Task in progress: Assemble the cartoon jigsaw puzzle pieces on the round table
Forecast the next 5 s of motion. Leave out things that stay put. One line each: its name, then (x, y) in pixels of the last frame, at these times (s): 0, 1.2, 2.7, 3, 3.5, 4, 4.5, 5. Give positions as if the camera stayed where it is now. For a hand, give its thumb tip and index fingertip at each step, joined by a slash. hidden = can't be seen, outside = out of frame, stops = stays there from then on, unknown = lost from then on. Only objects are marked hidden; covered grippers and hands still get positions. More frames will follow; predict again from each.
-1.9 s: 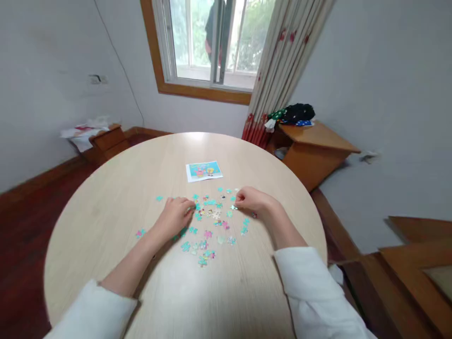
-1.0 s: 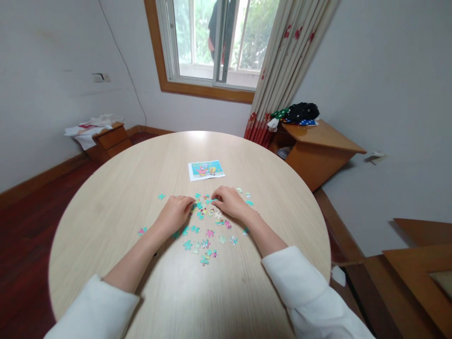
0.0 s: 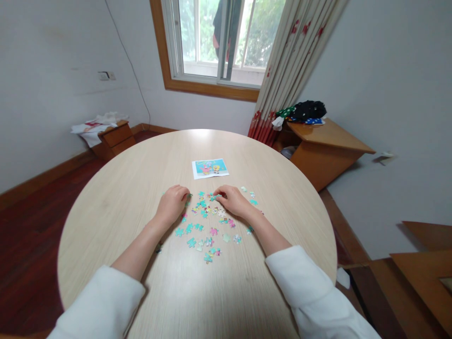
teal jigsaw piece: hidden (203, 202) (196, 198) (186, 193) (158, 201) (156, 205) stops
left hand: (185, 195)/(190, 198) (204, 200)/(204, 206) (197, 195)/(194, 202) (189, 190)/(186, 198) (161, 201)/(151, 208) (160, 205)/(144, 208) (158, 192)/(148, 200) (162, 191)/(154, 199)
right hand: (217, 197)/(213, 198) (204, 201)/(206, 198) (221, 191)/(217, 187) (221, 203)/(220, 204) (226, 213)/(222, 211) (225, 212)/(220, 212) (219, 197)/(219, 204) (217, 198)/(222, 205)

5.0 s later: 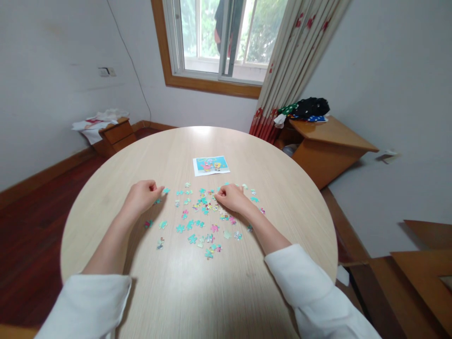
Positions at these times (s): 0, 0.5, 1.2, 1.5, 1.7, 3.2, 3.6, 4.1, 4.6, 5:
teal jigsaw piece: hidden hidden (203, 201) (204, 200) (203, 201) (173, 182) stops
left hand: (163, 188)/(155, 195) (163, 187)/(154, 195) (189, 195)/(190, 197) (202, 204)/(208, 200) (201, 204)/(206, 201) (172, 182)/(173, 181) (175, 185)/(176, 187) (174, 184)/(178, 185) (201, 205)/(207, 206) (198, 203)/(202, 201)
right hand: (218, 195)/(223, 202) (218, 197)/(224, 200) (223, 210)/(228, 215) (224, 205)/(226, 210) (224, 204)/(226, 209) (226, 210)/(232, 211) (226, 209)/(232, 211) (225, 205)/(231, 208) (213, 204)/(208, 209) (214, 201)/(210, 206)

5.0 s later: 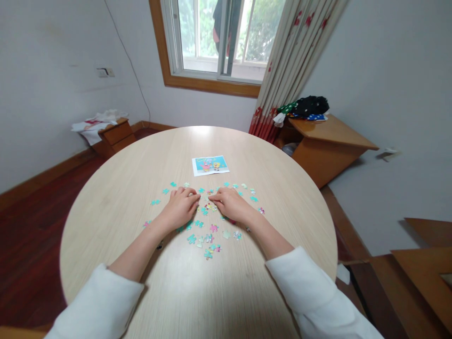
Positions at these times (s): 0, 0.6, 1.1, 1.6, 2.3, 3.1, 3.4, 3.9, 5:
pile of colorful jigsaw pieces: (210, 220) (210, 220) (210, 220) (210, 220) (210, 220) (210, 220) (209, 217) (209, 214) (206, 205)
left hand: (197, 203)/(202, 201) (194, 199)/(194, 206) (206, 213)/(206, 198) (223, 232)/(227, 218) (198, 197)/(200, 191) (180, 230)/(174, 208) (177, 220)/(173, 201) (205, 244)/(197, 216) (227, 240)/(218, 213)
right hand: (214, 201)/(209, 206) (238, 194)/(239, 179) (224, 193)/(228, 179) (223, 200)/(225, 177) (226, 196)/(228, 178) unknown

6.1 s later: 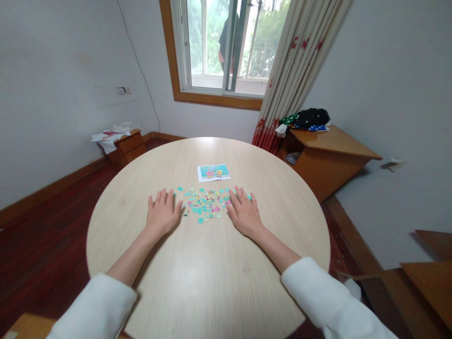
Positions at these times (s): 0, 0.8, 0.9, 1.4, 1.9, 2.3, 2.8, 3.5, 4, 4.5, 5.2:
left hand: (180, 202)/(171, 192) (190, 198)/(181, 190) (197, 202)/(189, 191) (214, 204)/(207, 192) (188, 195)/(181, 188) (199, 199)/(191, 189) (211, 210)/(205, 197) (200, 202)/(198, 193) (189, 204)/(192, 199) (184, 200)/(189, 200) (181, 198)/(186, 198)
right hand: (228, 205)/(230, 191) (227, 199)/(233, 186) (221, 205)/(226, 190) (214, 203)/(216, 190) (234, 195)/(240, 185) (225, 197)/(232, 186) (212, 209)/(215, 195) (207, 220)/(205, 202) (206, 223)/(202, 209) (215, 210)/(213, 194) (234, 197)/(232, 189)

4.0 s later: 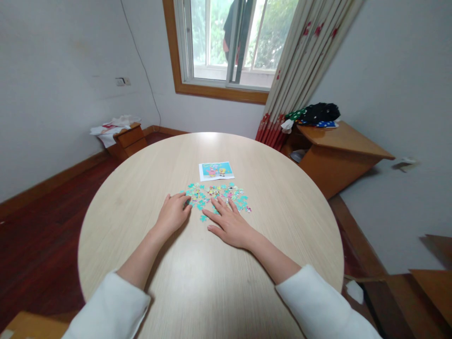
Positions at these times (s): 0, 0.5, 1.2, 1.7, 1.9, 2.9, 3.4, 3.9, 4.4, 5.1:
left hand: (190, 205)/(193, 200) (184, 201)/(189, 200) (180, 199)/(186, 198) (182, 198)/(181, 201) (184, 200)/(182, 203) (180, 199)/(177, 199) (165, 189)/(159, 193) (166, 189)/(157, 195) stops
right hand: (208, 227)/(203, 211) (217, 213)/(215, 195) (238, 198)/(236, 189) (267, 184)/(262, 187) (259, 188)/(256, 185) (257, 193)/(254, 185) (256, 195)/(253, 186) (255, 195)/(252, 187) (255, 195)/(251, 188) (253, 195)/(249, 190)

